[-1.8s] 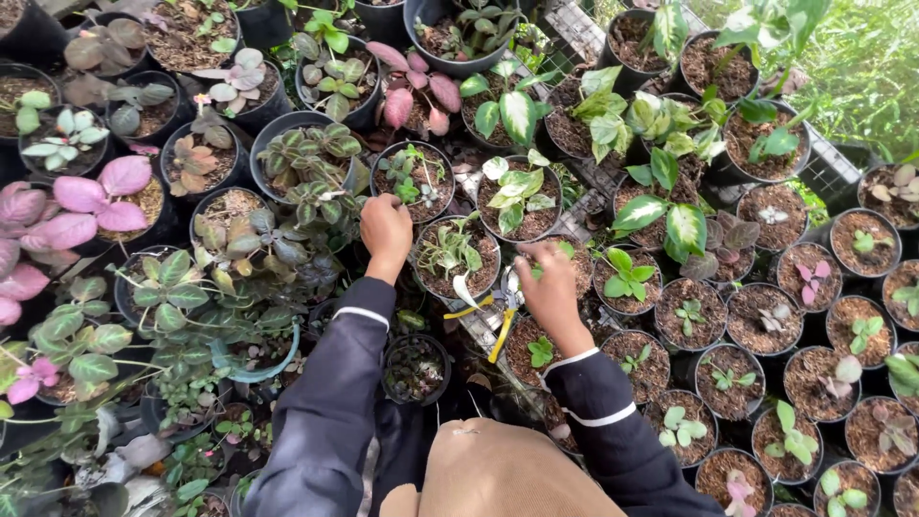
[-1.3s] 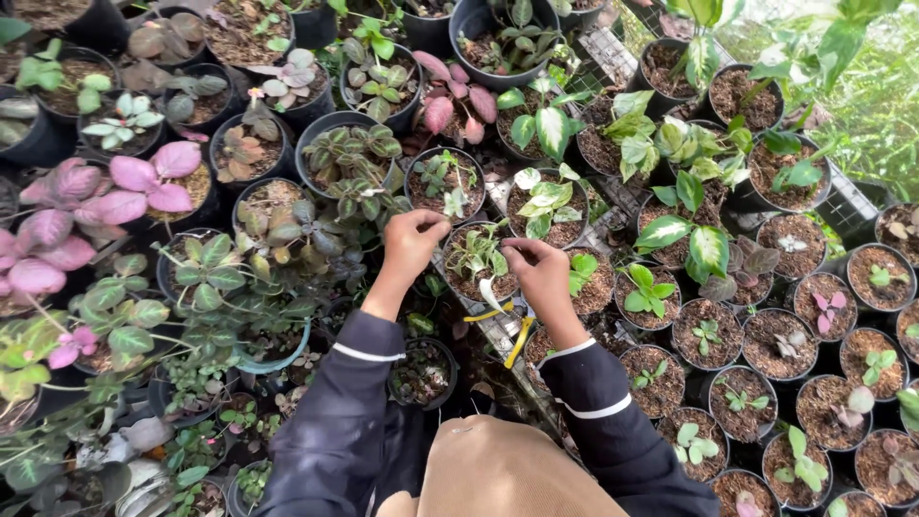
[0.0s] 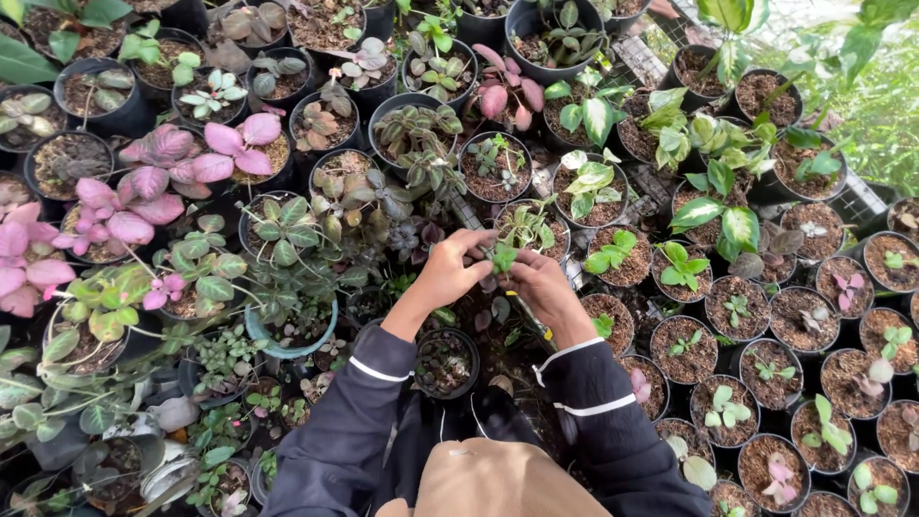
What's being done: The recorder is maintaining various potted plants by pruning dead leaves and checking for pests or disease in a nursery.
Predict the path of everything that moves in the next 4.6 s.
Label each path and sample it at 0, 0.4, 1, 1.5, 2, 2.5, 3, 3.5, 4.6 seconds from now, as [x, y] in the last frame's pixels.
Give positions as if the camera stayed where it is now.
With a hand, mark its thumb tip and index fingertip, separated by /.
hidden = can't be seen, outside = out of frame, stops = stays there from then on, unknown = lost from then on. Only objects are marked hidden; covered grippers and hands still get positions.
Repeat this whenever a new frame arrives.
small green plant cutting: [501, 257] [504, 225] [483, 185] [489, 181] [492, 179] [490, 177] [488, 177] hidden hidden
left hand: [489, 263]/[493, 235] [499, 227]/[499, 221] [478, 181]/[474, 179] [483, 177]/[480, 174] [488, 174]/[487, 172] [489, 181]/[488, 176] [492, 181]/[486, 170] [451, 206]/[455, 199] outside
right hand: [508, 261]/[499, 254] [534, 246]/[528, 236] [540, 196]/[536, 186] [506, 203]/[501, 180] [503, 200]/[501, 178] [503, 202]/[499, 179] [505, 193]/[499, 176] [478, 203]/[477, 184] [326, 495]/[306, 441]

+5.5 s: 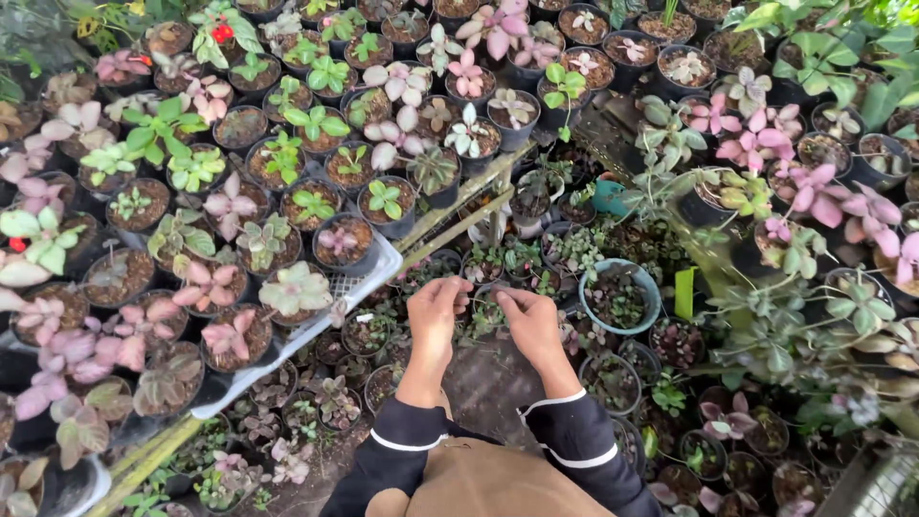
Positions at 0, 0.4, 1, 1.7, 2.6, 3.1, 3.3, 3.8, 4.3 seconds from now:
small pale grey-pink plant cutting: hidden hidden hidden hidden hidden [436, 137] [431, 158] [371, 171] [286, 207]
left hand: [454, 281]/[465, 288] [401, 222]/[410, 224] [444, 155]/[442, 155] [451, 131]/[445, 130] [438, 129]/[437, 129] [420, 135]/[421, 136] [416, 154]/[419, 156] [365, 168]/[365, 170] [273, 203]/[273, 203]
right hand: [501, 296]/[495, 290] [449, 231]/[449, 219] [479, 148]/[480, 141] [461, 138]/[462, 127] [458, 142]/[457, 134] [444, 150]/[438, 142] [434, 162]/[428, 159] [418, 126]/[418, 121] [378, 134]/[378, 129]

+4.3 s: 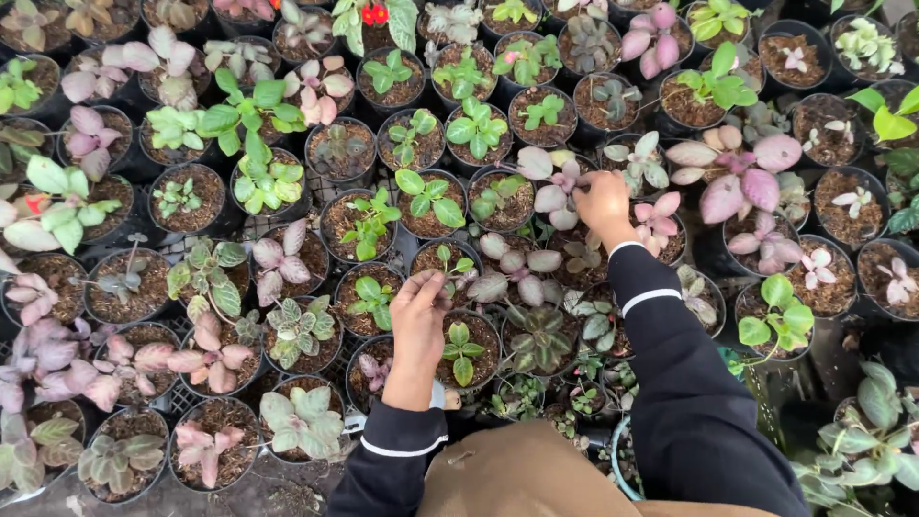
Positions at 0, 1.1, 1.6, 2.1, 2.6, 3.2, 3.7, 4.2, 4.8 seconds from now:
small pale grey-pink plant cutting: [448, 286] [523, 293] [558, 339] [548, 326] [516, 346] [495, 341] [508, 336] [494, 343] [493, 340]
left hand: [435, 277]/[435, 274] [496, 295]/[495, 292] [546, 323]/[547, 322] [551, 336]/[550, 333] [515, 353]/[515, 349] [484, 355]/[486, 348] [323, 318]/[319, 314] [331, 320]/[320, 318] [303, 328]/[298, 322]
right hand: [574, 191]/[576, 183] [556, 317]/[549, 305] [566, 323]/[559, 312] [568, 322]/[560, 313] [528, 339]/[520, 333] [516, 339]/[505, 330] [518, 342]/[510, 334] [506, 348]/[498, 341] [504, 348]/[495, 340]

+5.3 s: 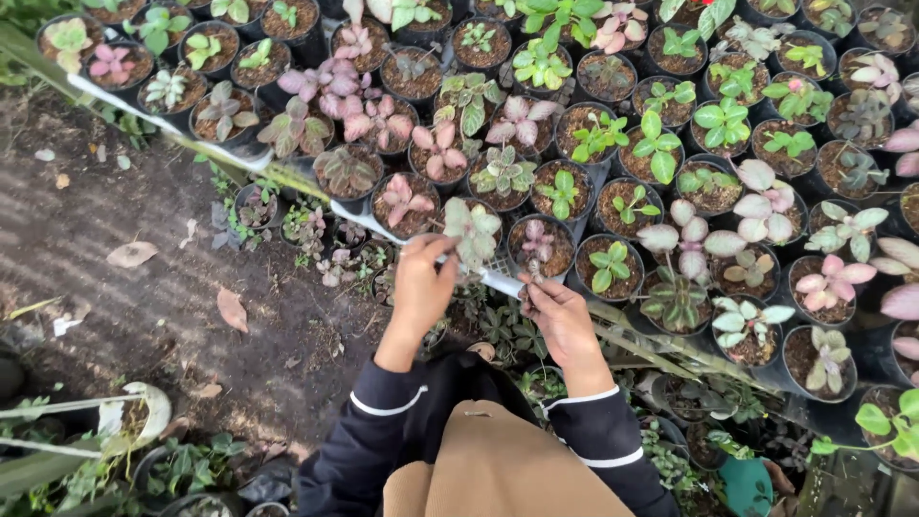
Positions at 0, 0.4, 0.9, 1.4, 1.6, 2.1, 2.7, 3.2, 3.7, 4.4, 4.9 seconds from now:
small pale grey-pink plant cutting: [531, 271] [510, 304] [426, 318] [389, 316] [415, 302] [458, 268] [461, 262] [460, 253] [461, 252] [419, 224] [336, 285]
left hand: [451, 257]/[454, 239] [503, 327]/[502, 320] [418, 339]/[419, 332] [372, 332]/[377, 323] [368, 308]/[374, 300] [385, 255]/[388, 248] [406, 131]/[413, 124] [430, 129]/[440, 136] [441, 139]/[443, 141] [377, 237]/[393, 225] [289, 315]/[301, 299]
right hand: [535, 288]/[526, 279] [517, 322]/[511, 315] [437, 338]/[436, 327] [395, 329]/[392, 320] [411, 315]/[407, 311] [450, 281]/[447, 277] [454, 270]/[452, 269] [452, 267]/[449, 266] [454, 267]/[451, 265] [439, 241]/[434, 238] [365, 278]/[363, 274]

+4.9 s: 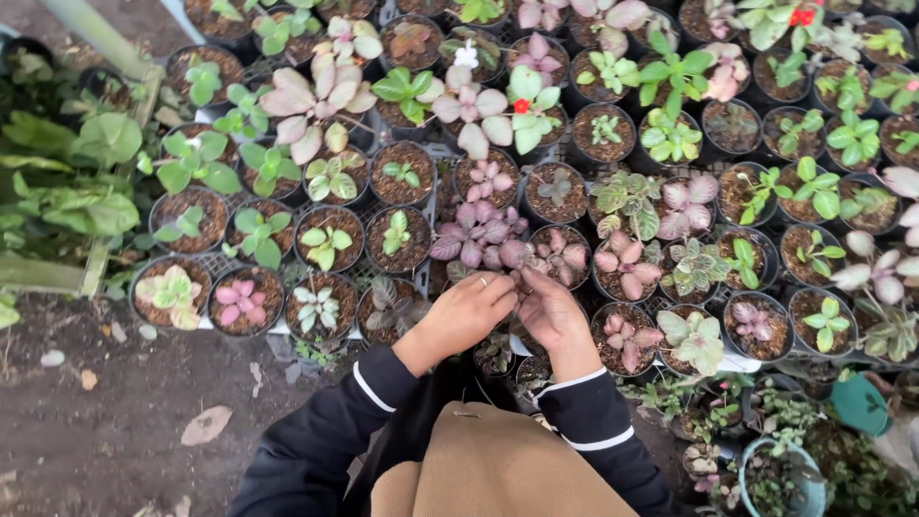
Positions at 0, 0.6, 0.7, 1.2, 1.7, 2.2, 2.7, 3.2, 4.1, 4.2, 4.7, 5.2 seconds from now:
small pale grey-pink plant cutting: [518, 280] [459, 331] [456, 337] [463, 345] [488, 350] [528, 346] [545, 326] [546, 314] [581, 325] [582, 326] [603, 362] [669, 412]
left hand: [498, 314]/[512, 296] [453, 355]/[452, 349] [448, 360]/[447, 353] [460, 357]/[459, 355] [490, 361]/[485, 358] [523, 357]/[525, 357] [540, 337]/[538, 326] [541, 322]/[541, 318] [537, 321]/[543, 311] [540, 321]/[545, 314] [561, 341]/[564, 333] [630, 401]/[631, 395]
right hand: [529, 271]/[523, 268] [475, 335]/[467, 326] [469, 337]/[464, 333] [475, 343]/[468, 342] [502, 351]/[497, 345] [537, 353]/[526, 349] [548, 338]/[544, 333] [546, 330]/[545, 325] [572, 336]/[573, 331] [574, 339]/[576, 332] [592, 371]/[593, 366] [654, 423]/[656, 419]

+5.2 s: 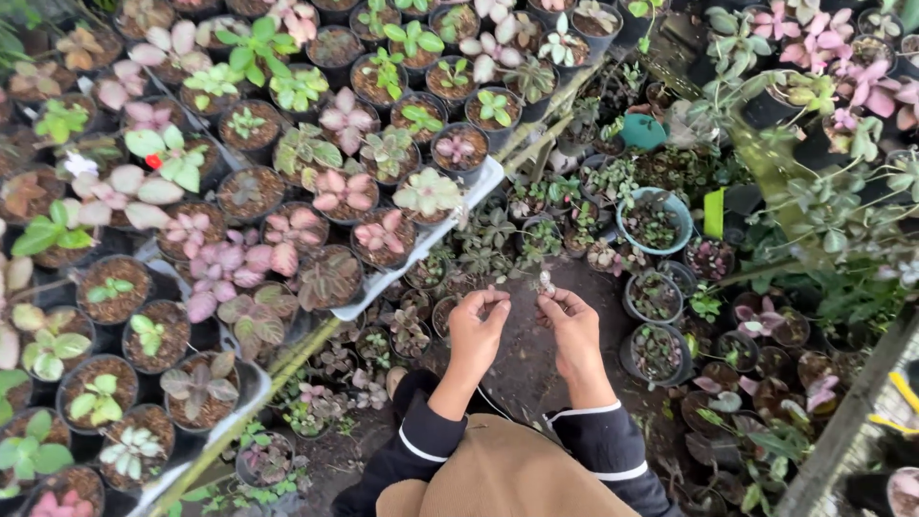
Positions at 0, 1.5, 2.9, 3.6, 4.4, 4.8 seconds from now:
small pale grey-pink plant cutting: [546, 283] [475, 192] [498, 197] [559, 236] [731, 341] [882, 497]
left hand: [507, 304]/[505, 299] [390, 114]/[384, 114] [417, 124]/[405, 119] [507, 234]/[503, 234] [710, 350]/[712, 335] [862, 492]/[865, 490]
right hand: [543, 300]/[543, 296] [481, 200]/[479, 198] [503, 202]/[500, 202] [560, 246]/[559, 245] [723, 352]/[719, 345] [861, 502]/[861, 497]

